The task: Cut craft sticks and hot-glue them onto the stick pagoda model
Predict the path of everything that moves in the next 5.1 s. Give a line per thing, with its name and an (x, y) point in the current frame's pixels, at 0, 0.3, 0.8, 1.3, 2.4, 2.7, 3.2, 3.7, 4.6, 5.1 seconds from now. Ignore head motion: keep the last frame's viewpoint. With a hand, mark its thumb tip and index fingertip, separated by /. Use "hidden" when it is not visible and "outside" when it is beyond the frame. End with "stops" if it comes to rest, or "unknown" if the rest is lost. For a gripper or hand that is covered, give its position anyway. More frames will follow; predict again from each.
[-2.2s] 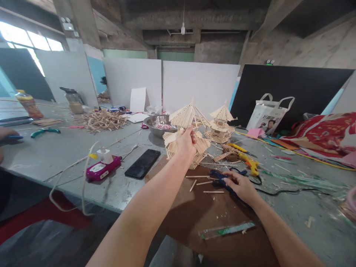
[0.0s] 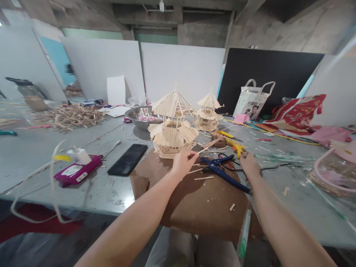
yellow hot glue gun: (237, 148) (237, 148) (237, 152) (246, 141) (224, 156) (222, 158) (220, 158) (219, 158) (222, 157) (223, 155)
right hand: (241, 154)/(245, 152) (238, 154)/(238, 155) (238, 157)/(243, 157) (248, 149)/(244, 150) (218, 166)/(217, 164) (215, 166)/(215, 161) (214, 166)/(215, 160) (214, 167)/(215, 160) (215, 164)/(216, 157) (216, 163)/(216, 156)

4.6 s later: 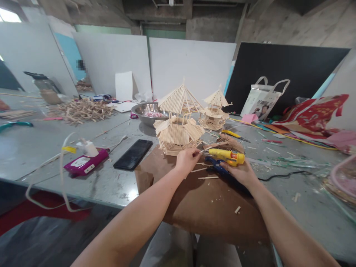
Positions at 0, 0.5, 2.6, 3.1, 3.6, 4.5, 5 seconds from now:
yellow hot glue gun: (229, 156) (231, 155) hidden hidden (207, 106) hidden hidden
thin wooden craft stick: (205, 150) (204, 149) (185, 110) (176, 117) (174, 114) (180, 112) (182, 109)
left hand: (201, 154)/(200, 154) (201, 153)/(200, 154) (186, 112)/(184, 119) (177, 123)/(177, 128) (174, 122)/(175, 127) (181, 119)/(180, 126) (185, 112)/(182, 120)

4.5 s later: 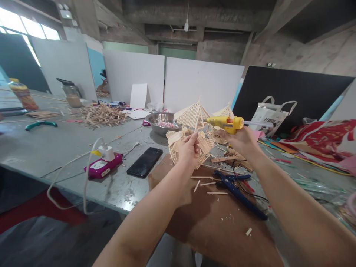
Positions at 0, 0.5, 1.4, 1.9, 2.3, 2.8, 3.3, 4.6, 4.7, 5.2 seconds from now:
yellow hot glue gun: hidden hidden (220, 118) (220, 118) (220, 118) (219, 119) (222, 120) (268, 162) stops
left hand: (197, 133)/(196, 138) (201, 126)/(196, 133) (199, 126)/(195, 132) (199, 126)/(197, 130) (199, 127)/(197, 131) (199, 126)/(197, 130) (200, 128)/(198, 131) (210, 173)/(201, 178) (208, 176)/(198, 179) (197, 190)/(195, 190)

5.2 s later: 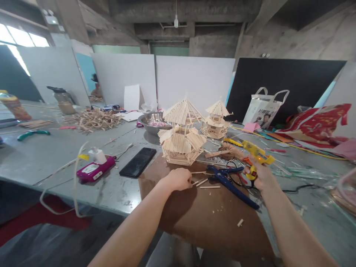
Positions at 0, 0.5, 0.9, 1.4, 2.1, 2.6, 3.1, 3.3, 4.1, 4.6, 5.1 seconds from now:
thin wooden craft stick: (192, 180) (197, 166) (192, 160) (195, 161) (198, 177) (237, 205) (232, 210) (212, 192) (188, 123) stops
left hand: (190, 187)/(188, 187) (195, 172)/(198, 165) (190, 156)/(187, 158) (193, 159)/(190, 159) (197, 175)/(196, 177) (224, 203)/(226, 204) (225, 208)/(221, 209) (207, 191)/(204, 192) (189, 128)/(187, 131) stops

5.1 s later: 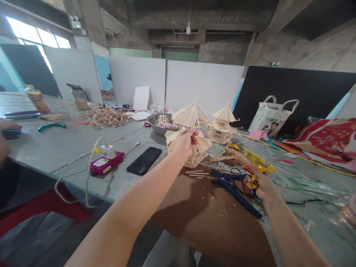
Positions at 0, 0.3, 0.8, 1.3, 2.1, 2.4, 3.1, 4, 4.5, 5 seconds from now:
yellow hot glue gun: (257, 162) (257, 161) (257, 162) (256, 162) (259, 167) (255, 168) stops
blue-handled cutters: (224, 179) (224, 179) (224, 179) (224, 179) (224, 179) (224, 179) (220, 176) (224, 179) (227, 178) (246, 158)
thin wooden craft stick: (196, 124) (196, 124) (196, 124) (196, 124) (207, 150) (211, 156) hidden (211, 158) stops
left hand: (194, 128)/(194, 131) (194, 128)/(194, 132) (195, 129)/(194, 132) (196, 129)/(194, 132) (206, 157)/(204, 159) (209, 162)/(207, 164) (219, 175)/(217, 174) (211, 163)/(212, 173) (211, 162)/(211, 172) (209, 163)/(209, 169)
right hand: (250, 166)/(251, 165) (250, 165)/(250, 164) (249, 165)/(250, 164) (250, 165)/(250, 165) (255, 167)/(254, 167) (252, 170)/(256, 174) (223, 173)/(220, 170) (225, 180)/(229, 181) (232, 186)/(234, 184) (243, 168)/(248, 176)

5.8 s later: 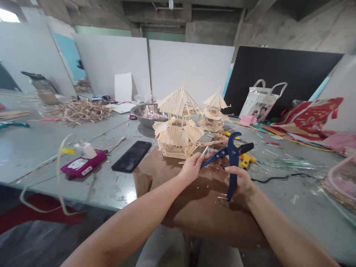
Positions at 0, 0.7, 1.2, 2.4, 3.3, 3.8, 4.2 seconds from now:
blue-handled cutters: (233, 152) (221, 157) (220, 159) (219, 160) (218, 160) (222, 156) (221, 156)
thin wooden craft stick: (204, 151) (206, 154) (205, 157) (206, 158) (206, 157) (206, 155) (190, 135)
left hand: (206, 155)/(208, 163) (205, 158)/(200, 165) (206, 159)/(201, 166) (206, 161)/(199, 168) (205, 160)/(200, 168) (205, 159)/(200, 167) (192, 139)/(194, 145)
right hand: (224, 168)/(216, 164) (221, 166)/(220, 153) (222, 169)/(219, 156) (221, 170)/(220, 163) (221, 169)/(221, 164) (223, 163)/(225, 159) (222, 164)/(223, 157)

